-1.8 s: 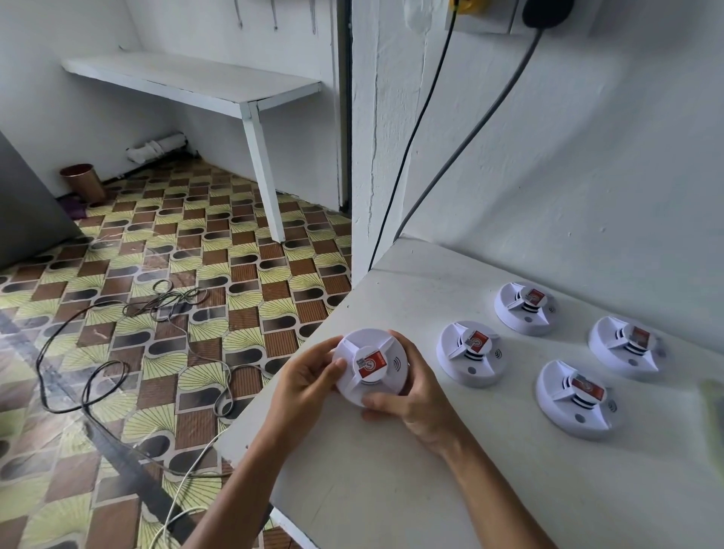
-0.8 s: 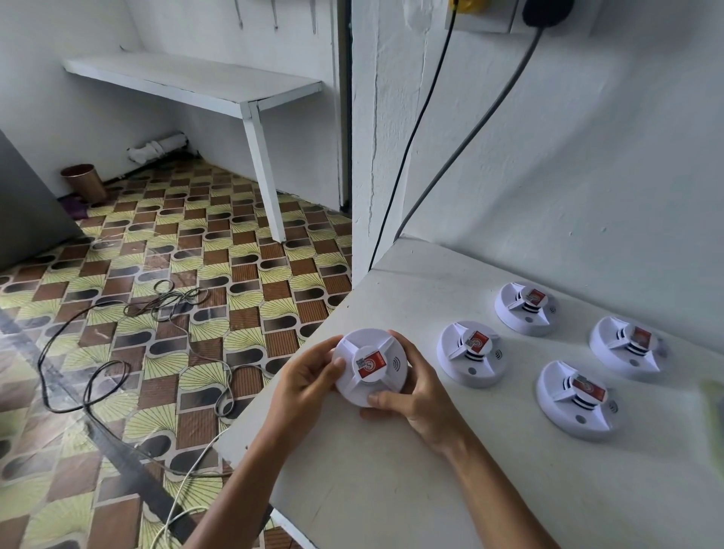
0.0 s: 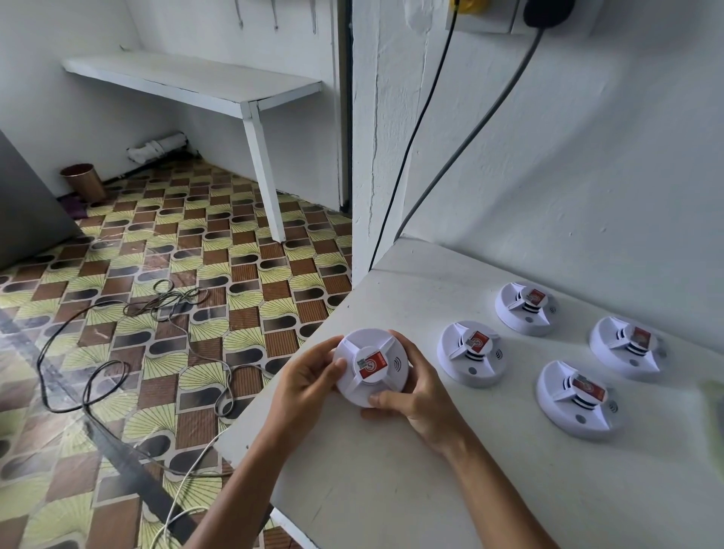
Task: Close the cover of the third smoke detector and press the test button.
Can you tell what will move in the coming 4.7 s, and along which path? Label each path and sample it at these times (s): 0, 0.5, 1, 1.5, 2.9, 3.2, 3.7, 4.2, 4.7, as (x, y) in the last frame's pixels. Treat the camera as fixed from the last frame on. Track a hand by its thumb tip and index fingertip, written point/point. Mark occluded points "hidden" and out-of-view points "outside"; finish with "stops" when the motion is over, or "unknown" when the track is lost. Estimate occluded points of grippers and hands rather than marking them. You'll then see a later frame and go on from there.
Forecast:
right hand: (370, 401)/(377, 340) (369, 400)/(378, 338) (427, 337)/(381, 333) (427, 336)/(380, 333) (418, 340)/(380, 333) (418, 340)/(379, 333) (415, 340)/(378, 334) (414, 340)/(379, 333) (411, 335)/(377, 332)

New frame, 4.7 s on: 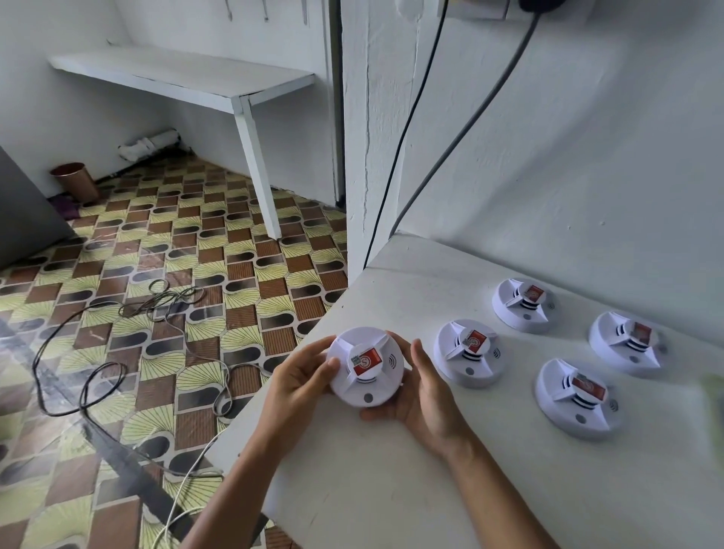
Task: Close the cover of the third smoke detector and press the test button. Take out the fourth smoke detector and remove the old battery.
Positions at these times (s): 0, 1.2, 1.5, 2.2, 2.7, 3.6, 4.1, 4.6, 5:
white round smoke detector: (365, 366) (445, 277) (443, 274) (434, 270) stops
white round smoke detector: (525, 304) (520, 300) (520, 298) (575, 281) (551, 270) (531, 288) (533, 298) (527, 294) (524, 306)
white detector back cover plate: hidden hidden hidden hidden (553, 268) (535, 291) (535, 298) (524, 296) (521, 309)
left hand: (336, 362)/(341, 341) (456, 299)/(446, 258) (454, 299)/(445, 251) (606, 268)/(595, 255) (557, 247)/(579, 234) (553, 264)/(552, 250) (550, 260)/(566, 270) (524, 256)/(558, 271) (516, 264)/(565, 285)
right hand: (407, 337)/(372, 333) (505, 318)/(524, 276) (503, 318)/(529, 274) (613, 307)/(623, 284) (538, 294)/(572, 265) (521, 323)/(541, 262) (525, 336)/(546, 274) (522, 315)/(540, 265) (513, 321)/(544, 281)

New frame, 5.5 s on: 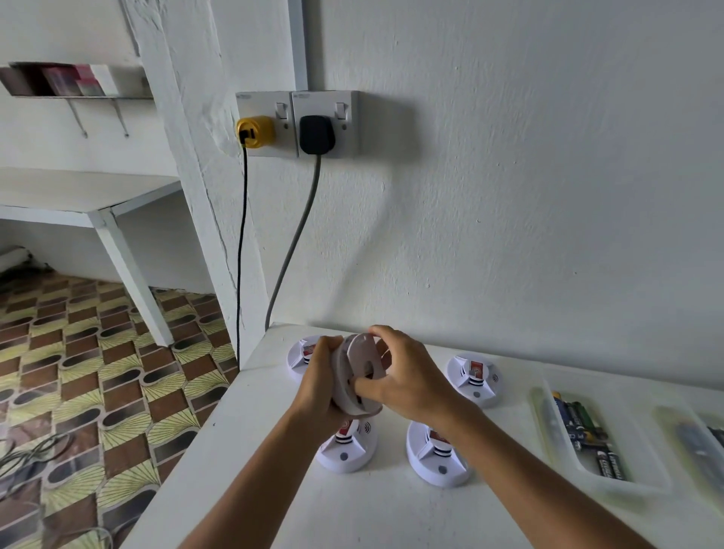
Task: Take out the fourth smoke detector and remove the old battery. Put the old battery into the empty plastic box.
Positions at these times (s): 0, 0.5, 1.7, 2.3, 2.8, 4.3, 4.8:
white round smoke detector: (353, 376) (347, 369) (560, 345) outside outside (698, 391) (698, 396)
white detector back cover plate: (364, 370) (360, 364) (389, 376) stops
blue and yellow battery: hidden hidden (581, 358) (669, 425) outside outside outside
blue and yellow battery: hidden hidden (586, 371) hidden hidden outside outside
left hand: (345, 343)/(376, 351) (345, 342)/(363, 354) (547, 321)/(569, 321) outside outside (683, 358)/(696, 366) (679, 363)/(700, 369)
right hand: (352, 383)/(360, 335) (350, 374)/(350, 346) (575, 365)/(578, 362) outside (709, 445)/(723, 436) outside outside

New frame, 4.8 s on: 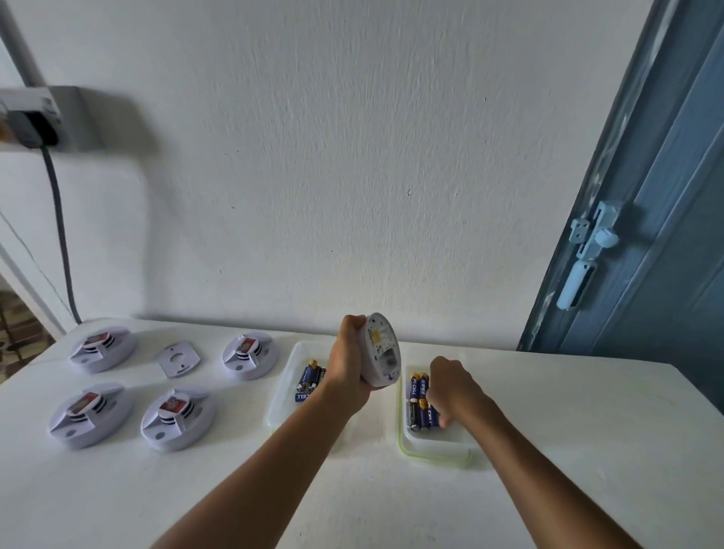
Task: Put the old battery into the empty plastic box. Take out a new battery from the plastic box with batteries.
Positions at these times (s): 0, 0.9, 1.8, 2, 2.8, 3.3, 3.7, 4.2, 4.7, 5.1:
white round smoke detector: (378, 350) (270, 337) (261, 331) (260, 325) (255, 345) (257, 341) (257, 337) (261, 346) (258, 342) (254, 335)
blue and yellow battery: (433, 415) (413, 413) stops
black and silver battery: hidden hidden (281, 331) (270, 330) (274, 357) (275, 352) (274, 350) (274, 358) (270, 347) (268, 339)
black and silver battery: (320, 420) (320, 420) (320, 420) (320, 420) (320, 420) (320, 420) (320, 420) (294, 386) (265, 348) (256, 351)
left hand: (364, 322)/(386, 326) (254, 312)/(277, 313) (237, 306)/(270, 311) (236, 304)/(270, 303) (235, 323)/(265, 320) (236, 320)/(266, 316) (239, 316)/(264, 315) (243, 324)/(268, 323) (240, 319)/(269, 322) (229, 313)/(264, 314)
right hand: (439, 411)/(438, 387) (320, 387)/(318, 377) (276, 332)/(289, 324) (274, 326)/(280, 322) (315, 377)/(277, 347) (286, 353)/(278, 340) (295, 367)/(277, 341) (322, 411)/(319, 400) (266, 345)/(271, 340) (250, 344)/(270, 317)

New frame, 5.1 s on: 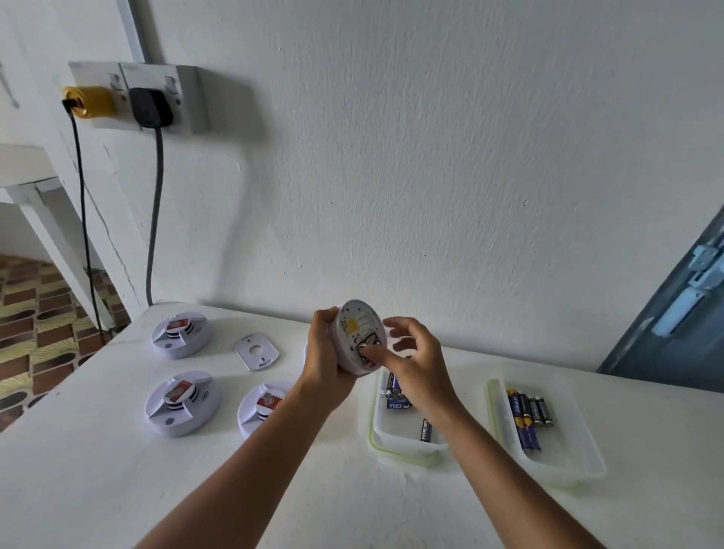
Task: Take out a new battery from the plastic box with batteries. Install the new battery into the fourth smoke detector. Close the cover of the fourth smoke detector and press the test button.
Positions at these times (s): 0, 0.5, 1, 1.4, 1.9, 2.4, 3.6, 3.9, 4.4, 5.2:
white round smoke detector: (359, 337) (371, 339) (365, 337) (285, 342) (158, 357) (157, 349) (173, 356) (175, 362) (147, 347) (150, 349)
white detector back cover plate: (257, 351) (257, 351) (257, 351) (246, 348) (236, 345) (178, 338) (157, 354) (155, 361) (129, 338) (135, 341)
black and silver battery: (366, 342) (377, 344) (367, 349) (292, 347) (170, 361) (170, 353) hidden hidden hidden hidden
black and silver battery: (369, 355) (379, 358) (369, 360) (287, 358) (151, 367) (140, 361) hidden hidden hidden hidden
left hand: (338, 313)/(365, 316) (348, 310)/(386, 314) (344, 309)/(385, 314) (263, 315)/(297, 317) (138, 330)/(173, 330) (141, 320)/(179, 322) (155, 324)/(191, 330) (153, 328)/(190, 332) (131, 326)/(176, 323) (130, 320)/(172, 323)
right hand: (366, 348)/(381, 321) (363, 351)/(373, 311) (370, 341)/(371, 310) (317, 325)/(317, 323) (251, 355)/(253, 351) (180, 350)/(199, 320) (158, 355)/(184, 340) (154, 356)/(181, 346) (164, 376)/(161, 337) (171, 361)/(159, 336)

